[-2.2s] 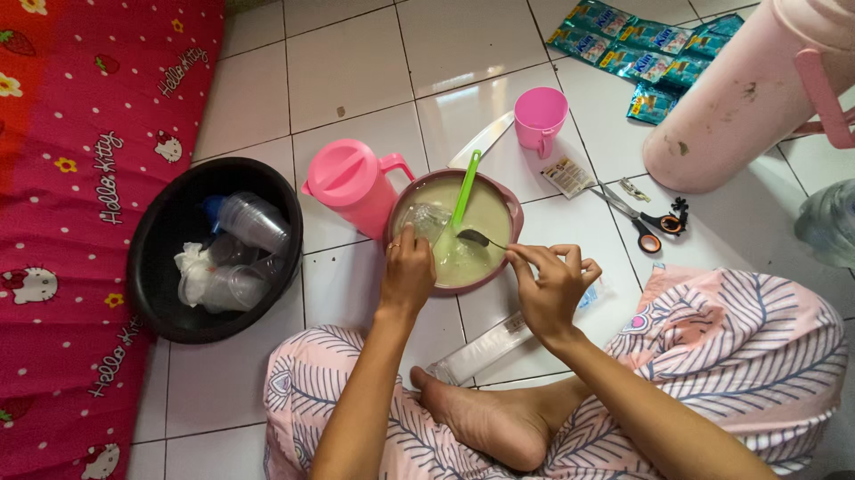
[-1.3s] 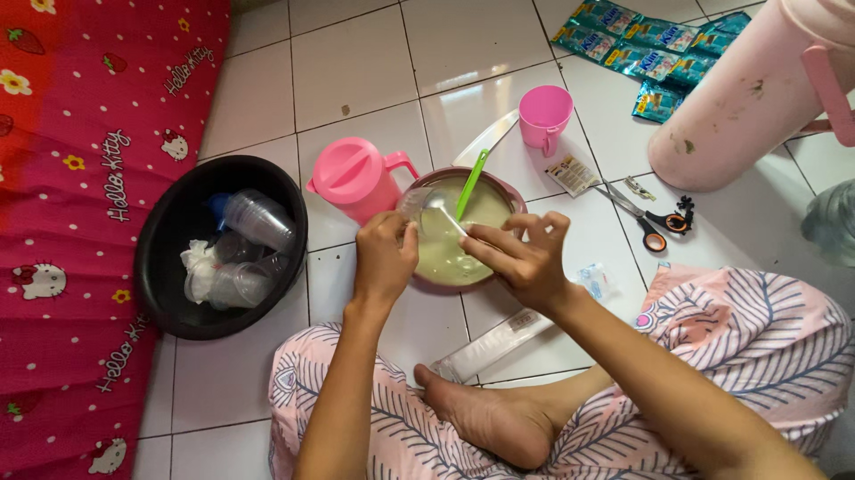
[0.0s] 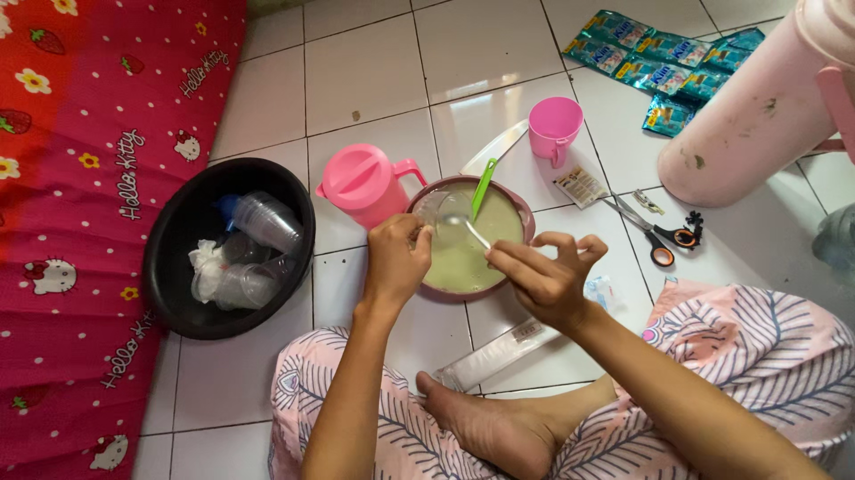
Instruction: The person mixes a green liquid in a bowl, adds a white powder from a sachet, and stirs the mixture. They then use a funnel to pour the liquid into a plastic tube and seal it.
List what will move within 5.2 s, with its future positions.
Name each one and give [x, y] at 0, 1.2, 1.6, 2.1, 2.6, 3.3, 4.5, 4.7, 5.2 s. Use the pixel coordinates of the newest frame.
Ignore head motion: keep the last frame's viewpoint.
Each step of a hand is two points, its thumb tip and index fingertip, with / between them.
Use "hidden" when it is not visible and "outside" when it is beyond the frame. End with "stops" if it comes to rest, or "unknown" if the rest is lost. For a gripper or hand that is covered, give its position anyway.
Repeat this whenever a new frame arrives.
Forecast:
clear plastic cup: [436, 213] [427, 222] [430, 227] [429, 201] [430, 212] [444, 206] [422, 201] [428, 193] [474, 166]
metal spoon: [476, 235] [499, 235] [500, 247] [497, 242] [460, 245] [492, 230] [514, 244] [513, 247] [511, 240]
left hand: [429, 227]/[425, 226] [426, 247]/[423, 241] [427, 247]/[422, 244] [422, 236]/[418, 223] [410, 231]/[405, 221] [424, 233]/[423, 218] [406, 228]/[403, 220] [414, 222]/[416, 215] [449, 184]/[448, 187]
right hand: [507, 264]/[491, 251] [524, 260]/[512, 250] [517, 271]/[515, 259] [529, 277]/[509, 262] [482, 268]/[472, 257] [515, 255]/[509, 241] [533, 238]/[531, 239] [530, 241]/[527, 241] [523, 250]/[522, 242]

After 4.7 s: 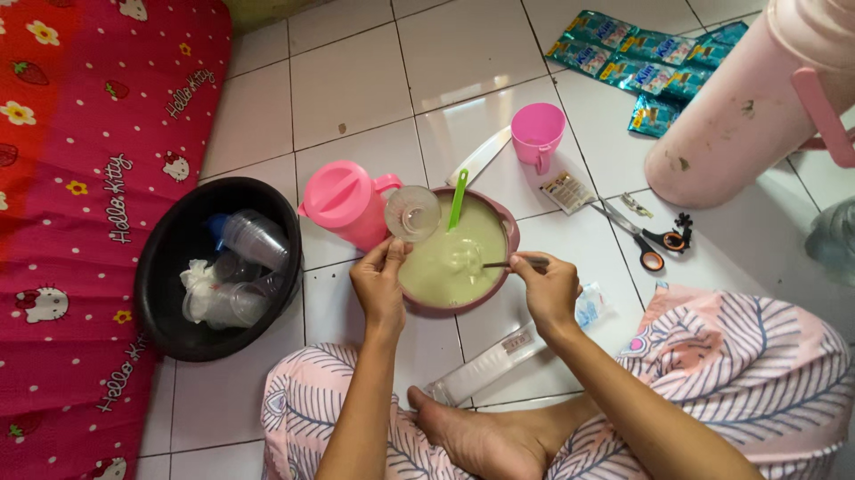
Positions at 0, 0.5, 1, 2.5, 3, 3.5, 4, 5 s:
clear plastic cup: [412, 213] [458, 182] [538, 104] [541, 125] stops
metal spoon: [500, 264] [494, 260] [497, 260] [399, 254] [387, 257] [394, 256] [397, 258] [399, 251]
green plastic ladle: [457, 201] [457, 201] hidden [467, 204] [502, 226] [482, 254] [449, 270] [436, 273]
left hand: [399, 243]/[401, 235] [431, 204]/[431, 206] [513, 119]/[512, 127] [383, 244]/[386, 244] [366, 252]/[371, 251] [377, 252]/[372, 245] [381, 254]/[380, 249] [382, 247]/[385, 244]
right hand: [515, 257]/[513, 257] [507, 270]/[505, 262] [508, 270]/[508, 262] [469, 180]/[476, 177] [500, 195]/[505, 196] [506, 294]/[498, 275] [469, 321]/[461, 300] [454, 332]/[445, 309]

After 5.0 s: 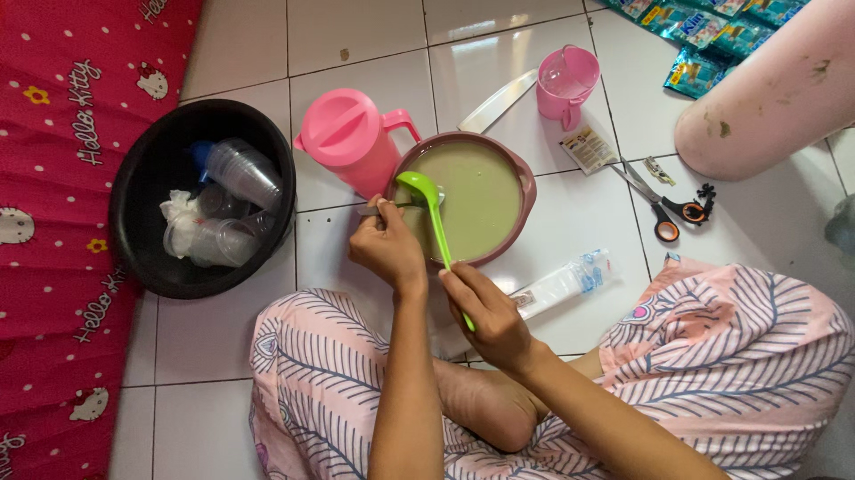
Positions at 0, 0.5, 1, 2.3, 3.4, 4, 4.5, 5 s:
metal spoon: [401, 204] [409, 205] [405, 195] [403, 193] [406, 192] [412, 193] [419, 200] [413, 190]
green plastic ladle: [438, 231] [477, 215] [455, 216] [450, 218] [465, 221] [477, 220] [504, 215] [471, 217]
left hand: [382, 199]/[385, 195] [398, 200]/[399, 196] [392, 193]/[396, 188] [385, 194]/[391, 188] [394, 198]/[396, 189] [400, 199]/[402, 191] [417, 206]/[414, 196] [405, 193]/[407, 182]
right hand: [453, 295]/[447, 272] [481, 258]/[483, 239] [460, 270]/[457, 246] [465, 278]/[460, 257] [482, 281]/[480, 261] [488, 272]/[488, 252] [509, 257]/[511, 239] [481, 272]/[480, 251]

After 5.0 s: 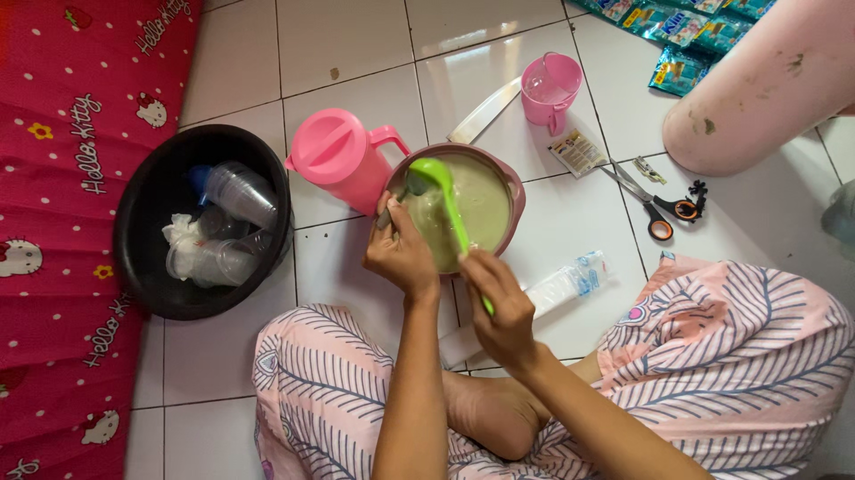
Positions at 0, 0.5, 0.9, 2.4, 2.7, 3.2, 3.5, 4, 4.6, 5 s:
green plastic ladle: [456, 223] [460, 219] [455, 221] [475, 214] [448, 226] [458, 216] [456, 217] [439, 227] [449, 223] [448, 227]
left hand: [391, 203]/[393, 192] [384, 204]/[386, 194] [384, 203]/[387, 195] [393, 208]/[396, 203] [388, 198]/[393, 189] [377, 203]/[379, 194] stops
right hand: [468, 277]/[465, 256] [472, 278]/[470, 257] [471, 279]/[467, 259] [485, 264]/[484, 244] [463, 289]/[457, 264] [469, 275]/[465, 253] [472, 273]/[471, 254] [457, 289]/[451, 268] [467, 283]/[463, 262] [470, 290]/[465, 266]

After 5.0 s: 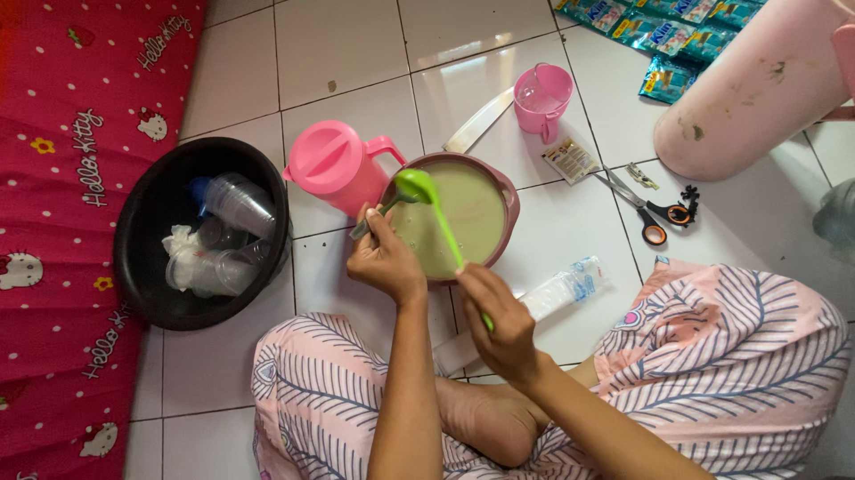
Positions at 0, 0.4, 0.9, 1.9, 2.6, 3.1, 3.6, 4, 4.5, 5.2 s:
metal spoon: [389, 207] [392, 208] [401, 220] [403, 209] [406, 213] [402, 210] [395, 211] [396, 211] [390, 213] [397, 207]
green plastic ladle: [445, 232] [443, 235] [483, 220] [456, 225] [484, 216] [445, 233] [447, 230] [448, 229] [441, 239] [458, 231]
left hand: [372, 211]/[378, 205] [378, 209]/[382, 201] [396, 222]/[397, 216] [393, 210]/[396, 204] [392, 213]/[393, 205] [388, 209]/[392, 205] [376, 209]/[383, 206] [376, 210]/[381, 205] [372, 212]/[383, 210] [383, 210]/[386, 202]
right hand: [468, 294]/[462, 269] [462, 293]/[458, 274] [490, 257]/[491, 240] [465, 283]/[461, 258] [491, 247]/[493, 233] [460, 283]/[458, 263] [462, 288]/[457, 264] [463, 288]/[459, 262] [464, 303]/[455, 278] [471, 286]/[469, 264]

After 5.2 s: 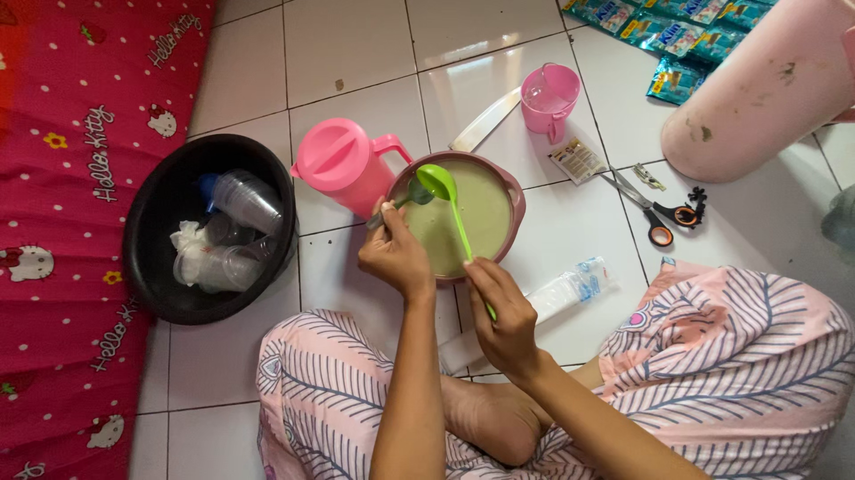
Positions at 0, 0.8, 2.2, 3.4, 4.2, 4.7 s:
metal spoon: [399, 204] [435, 230] [384, 215] [376, 223] [377, 223] [411, 213]
green plastic ladle: [460, 228] [482, 218] [435, 236] [469, 194] [483, 227] [463, 246]
left hand: [385, 207]/[388, 199] [437, 268]/[445, 246] [374, 225]/[372, 215] [370, 227]/[366, 218] [364, 222]/[362, 216] [423, 230]/[422, 217]
right hand: [473, 283]/[471, 261] [504, 262]/[501, 241] [458, 252]/[432, 246] [458, 184]/[462, 179] [487, 236]/[480, 232] [491, 259]/[467, 256]

